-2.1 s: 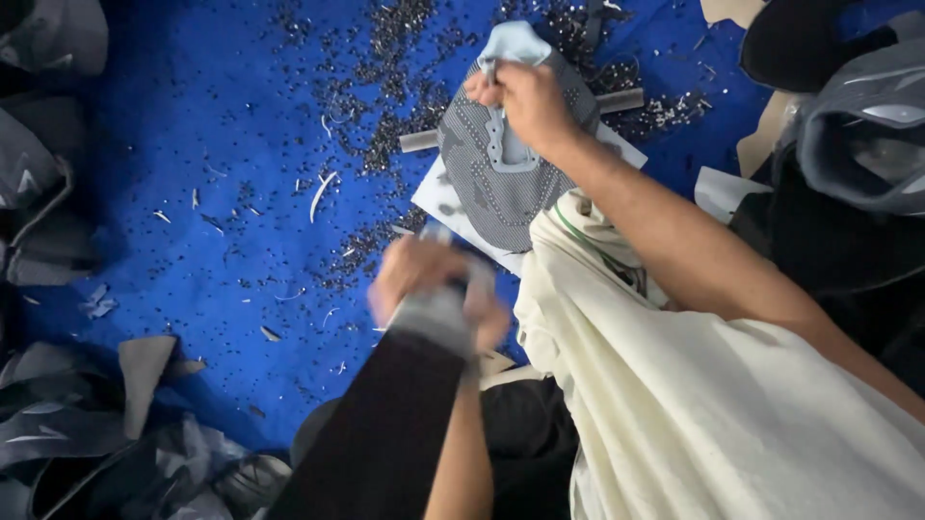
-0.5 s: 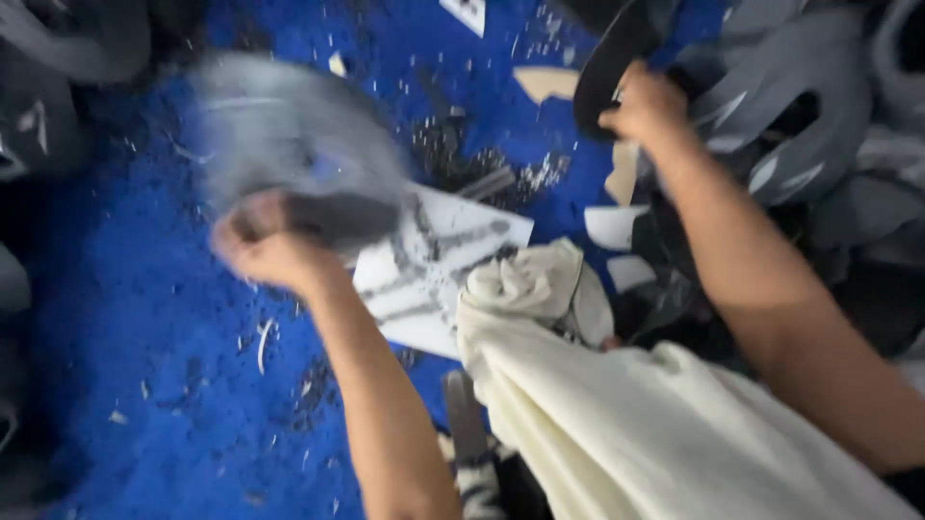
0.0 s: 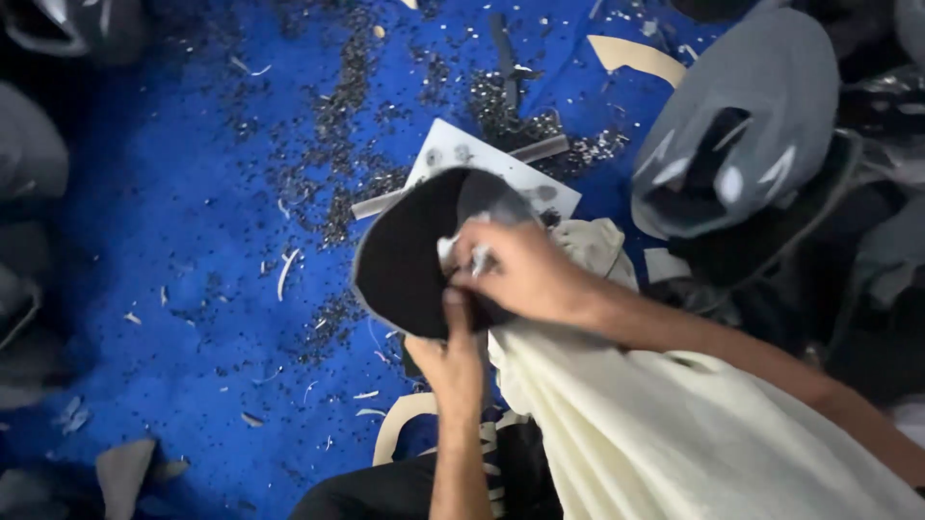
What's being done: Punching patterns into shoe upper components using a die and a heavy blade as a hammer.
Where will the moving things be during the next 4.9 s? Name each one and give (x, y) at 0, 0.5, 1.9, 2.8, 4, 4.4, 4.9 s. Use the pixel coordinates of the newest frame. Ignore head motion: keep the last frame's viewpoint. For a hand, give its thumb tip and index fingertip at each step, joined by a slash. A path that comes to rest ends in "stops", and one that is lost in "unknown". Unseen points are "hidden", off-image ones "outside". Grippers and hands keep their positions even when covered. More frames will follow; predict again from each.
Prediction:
heavy steel blade with wrapped handle: (491, 448) (491, 448) (357, 476) (410, 473) (454, 239) (337, 501) (373, 298)
small metal punch: (480, 260) hidden (469, 185) (459, 174) hidden (458, 113) (427, 156)
gray shoe upper with white logos: (434, 248) (383, 56) (455, 193) stops
left hand: (471, 303)/(447, 277) (359, 103)/(363, 71) (463, 443)/(365, 402) (509, 359)/(477, 345) (488, 301)/(452, 293) (462, 327)/(402, 328) (452, 345)/(422, 350)

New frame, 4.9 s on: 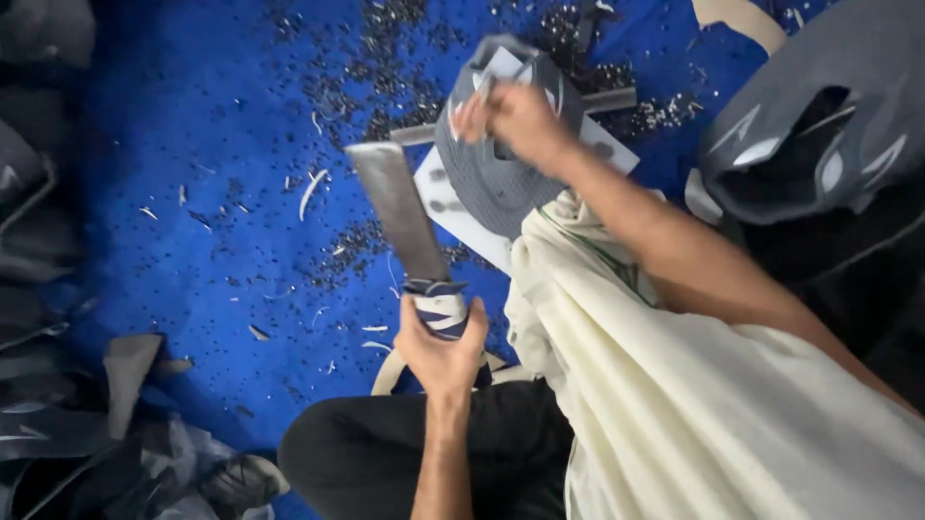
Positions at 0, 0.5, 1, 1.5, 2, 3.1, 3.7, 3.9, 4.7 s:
heavy steel blade with wrapped handle: (409, 238) (462, 248) (449, 245) (456, 241) (465, 181) (479, 377) stops
small metal punch: (484, 98) (484, 164) (475, 146) (478, 137) hidden (721, 153) (826, 200) (756, 200) hidden
gray shoe upper with white logos: (821, 116) (821, 116) (821, 116) (821, 116) (821, 116) (821, 116) (881, 133) (710, 130) outside
left hand: (479, 302)/(446, 301) (489, 292)/(452, 280) (488, 275)/(451, 263) (494, 269)/(456, 256) (492, 248)/(457, 240) (440, 236)/(400, 216) (379, 270)/(378, 262) (426, 262)/(398, 239) (441, 59)/(461, 5)
right hand: (482, 104)/(476, 108) (481, 156)/(469, 148) (479, 137)/(466, 135) (483, 125)/(471, 123) (479, 105)/(472, 99) (689, 170)/(686, 145) (773, 202)/(837, 183) (716, 222)/(715, 187) unknown

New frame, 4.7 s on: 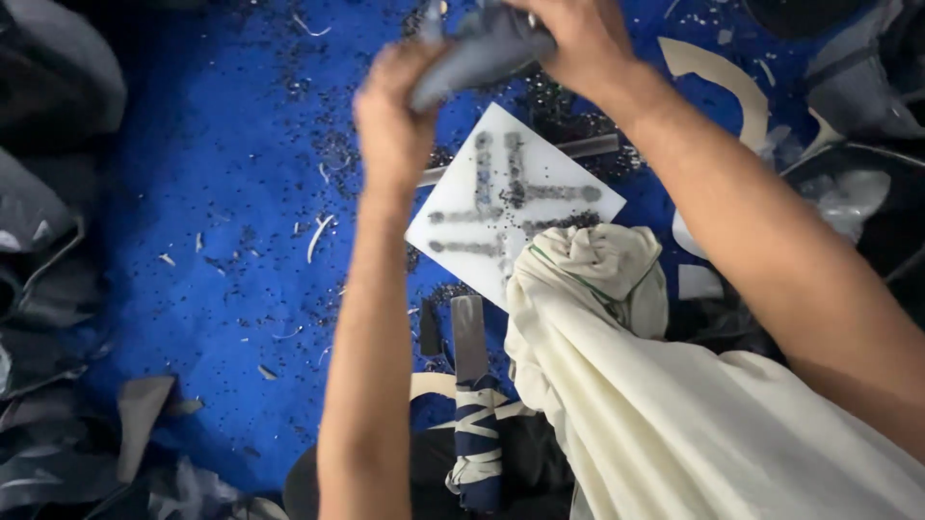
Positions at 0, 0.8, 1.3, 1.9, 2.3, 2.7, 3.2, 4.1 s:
heavy steel blade with wrapped handle: (473, 387) (473, 387) (471, 364) (481, 277) (385, 506) (437, 246) (469, 237) (402, 425)
small metal punch: hidden (538, 131) (510, 166) (531, 151) (514, 148) (523, 135) (532, 111) (509, 116)
gray shoe upper with white logos: (477, 55) (499, 182) stops
left hand: (430, 106)/(446, 61) (506, 335)/(488, 292) (504, 423)/(448, 361) (514, 338)/(481, 324) (494, 382)/(446, 375) (502, 325)/(467, 315) (512, 307)/(481, 291) (472, 306)/(456, 295)

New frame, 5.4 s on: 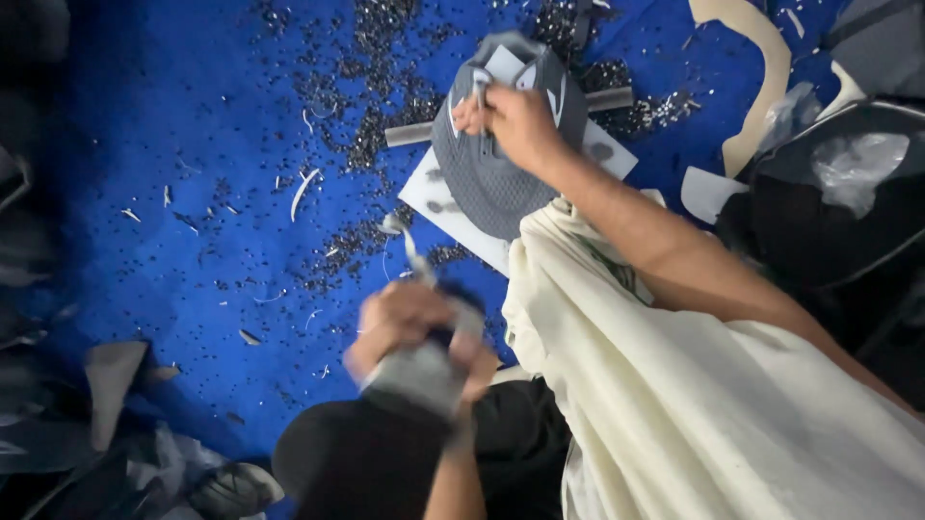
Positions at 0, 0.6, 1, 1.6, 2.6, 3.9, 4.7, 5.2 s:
heavy steel blade with wrapped handle: (387, 426) (459, 216) (370, 420) (307, 469) (485, 369) (485, 369) (485, 369) (472, 339)
small metal punch: (480, 101) (472, 135) (484, 72) (489, 45) (856, 60) hidden (555, 116) (515, 132)
gray shoe upper with white logos: (506, 137) (506, 137) (506, 137) (506, 137) (518, 66) hidden hidden hidden
gray shoe upper with white logos: hidden hidden hidden hidden hidden outside (511, 140) (511, 140)
left hand: (477, 314)/(416, 302) (486, 271)/(449, 264) (479, 284)/(422, 285) (470, 303)/(423, 299) (455, 59)/(415, 38) (437, 62)/(473, 13) (503, 311)/(485, 270) (509, 394)/(452, 344)
right hand: (475, 109)/(472, 115) (471, 111)/(463, 109) (475, 81)/(474, 84) (476, 48)/(475, 52) (828, 61)/(825, 47) unknown

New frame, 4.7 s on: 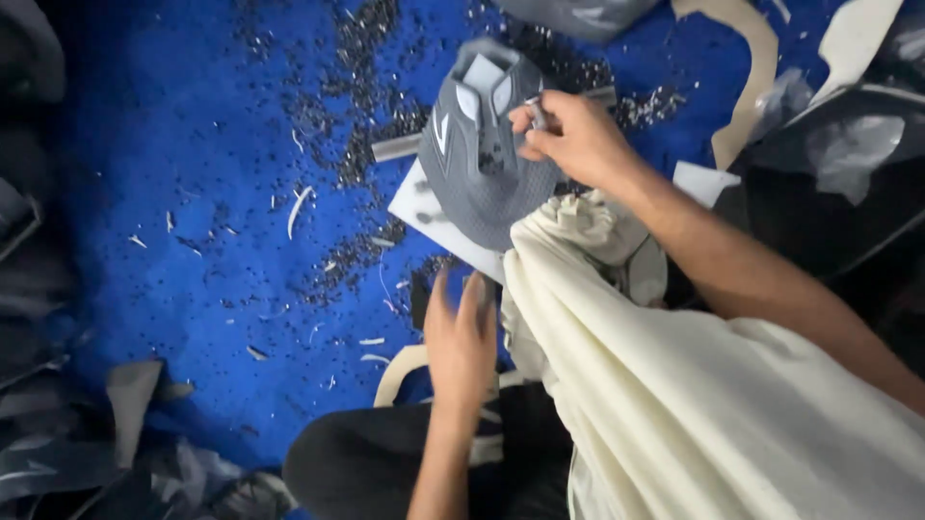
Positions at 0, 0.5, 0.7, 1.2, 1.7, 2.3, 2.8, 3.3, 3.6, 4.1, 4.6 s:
heavy steel blade with wrapped handle: (483, 376) (465, 343) (294, 503) (430, 258) (448, 331) (442, 291) (416, 362) (353, 475) (460, 223) (378, 512) (329, 442)
small metal punch: (536, 116) (499, 134) (497, 147) (513, 109) (499, 142) (499, 121) (500, 93) (507, 52) (527, 53) (469, 118) (474, 109)
left hand: (496, 313)/(475, 274) (503, 396)/(446, 349) (471, 427)/(379, 368) (489, 313)/(455, 308) (506, 306)/(464, 285) (497, 283)/(455, 271) (498, 291)/(452, 277) (479, 316)/(441, 316) (499, 278)/(470, 267) (491, 420)/(440, 396) (463, 338)/(415, 341)
right hand: (528, 137)/(517, 130) (492, 139)/(492, 143) (490, 153)/(469, 138) (498, 111)/(495, 119) (498, 143)/(479, 134) (498, 121)/(481, 109) (495, 99)/(485, 95) (499, 60)/(493, 64) (521, 32)/(513, 47) (460, 125)/(453, 127) (462, 102)/(457, 109)

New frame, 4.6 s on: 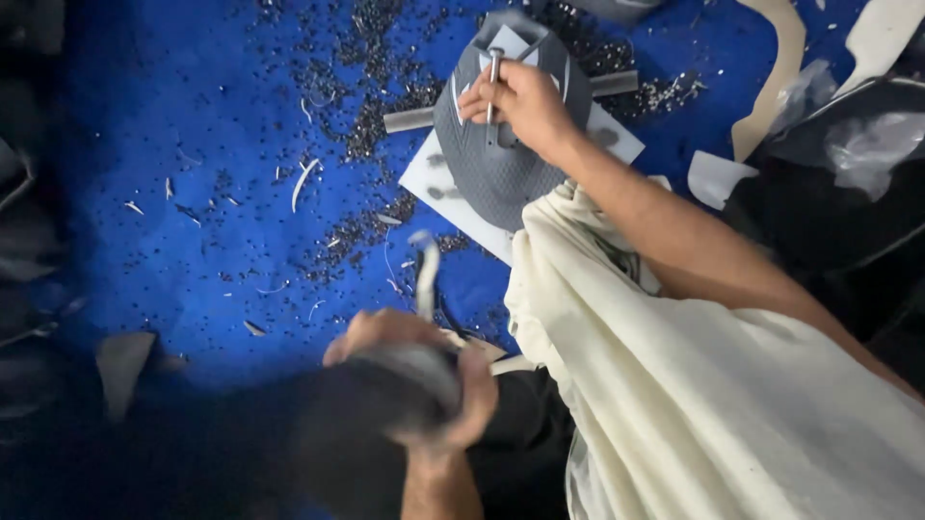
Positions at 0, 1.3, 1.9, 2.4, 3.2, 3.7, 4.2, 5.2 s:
heavy steel blade with wrapped handle: (340, 419) (465, 165) (458, 165) (472, 368) (472, 368) (472, 368) (472, 368) (484, 361)
small metal punch: (493, 90) hidden (501, 43) outside (569, 158) hidden hidden (528, 99)
gray shoe upper with white logos: (619, 6) (619, 6) (619, 6) outside (470, 230) (491, 73) (502, 110) (512, 127)
left hand: (480, 320)/(432, 320) (494, 233)/(459, 225) (487, 249)/(453, 233) (444, 239)/(395, 218) (431, 218)/(414, 197) (443, 83)/(430, 70) (466, 194)/(496, 152) (503, 387)/(457, 336)
right hand: (482, 82)/(475, 89) (482, 78)/(476, 71) (504, 54)/(487, 37) (664, 13)/outside (545, 167)/(525, 156) (531, 106)/(548, 94) (580, 139)/(536, 104) (516, 95)/(513, 97)

